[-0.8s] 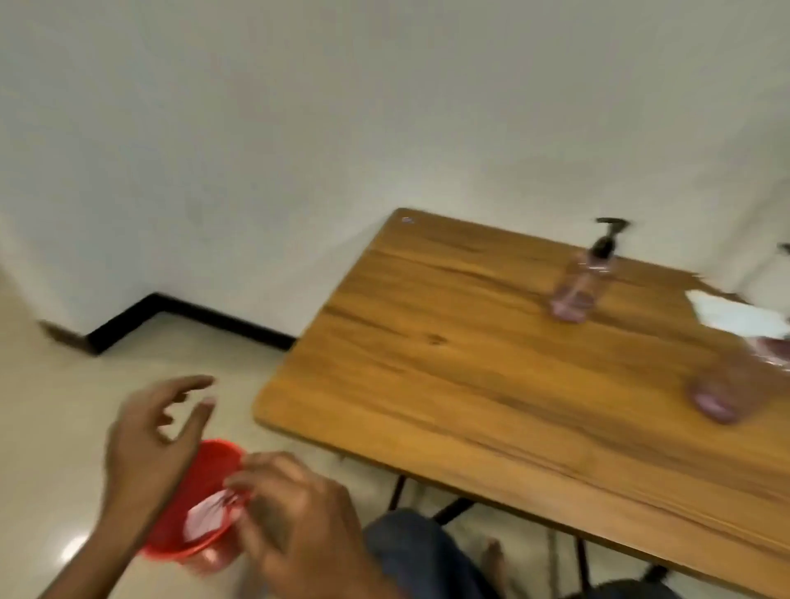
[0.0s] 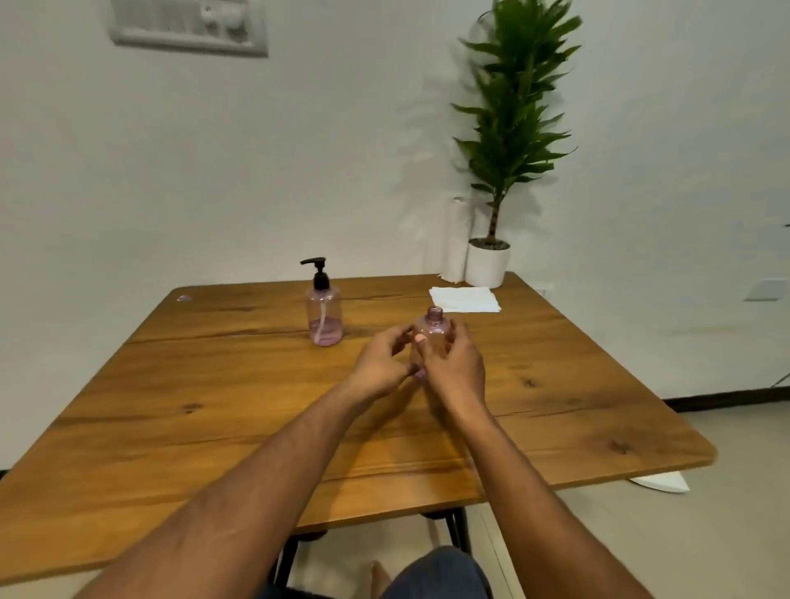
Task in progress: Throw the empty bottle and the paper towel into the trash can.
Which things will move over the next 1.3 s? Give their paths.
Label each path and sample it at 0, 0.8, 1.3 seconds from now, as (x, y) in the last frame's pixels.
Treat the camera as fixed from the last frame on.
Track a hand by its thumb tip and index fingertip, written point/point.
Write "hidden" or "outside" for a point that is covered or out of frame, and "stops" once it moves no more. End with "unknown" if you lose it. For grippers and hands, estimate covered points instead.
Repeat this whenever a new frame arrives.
pink translucent bottle without a pump: (432, 343) outside outside
left hand: (421, 370)/(413, 325) outside outside
right hand: (418, 335)/(439, 318) outside outside

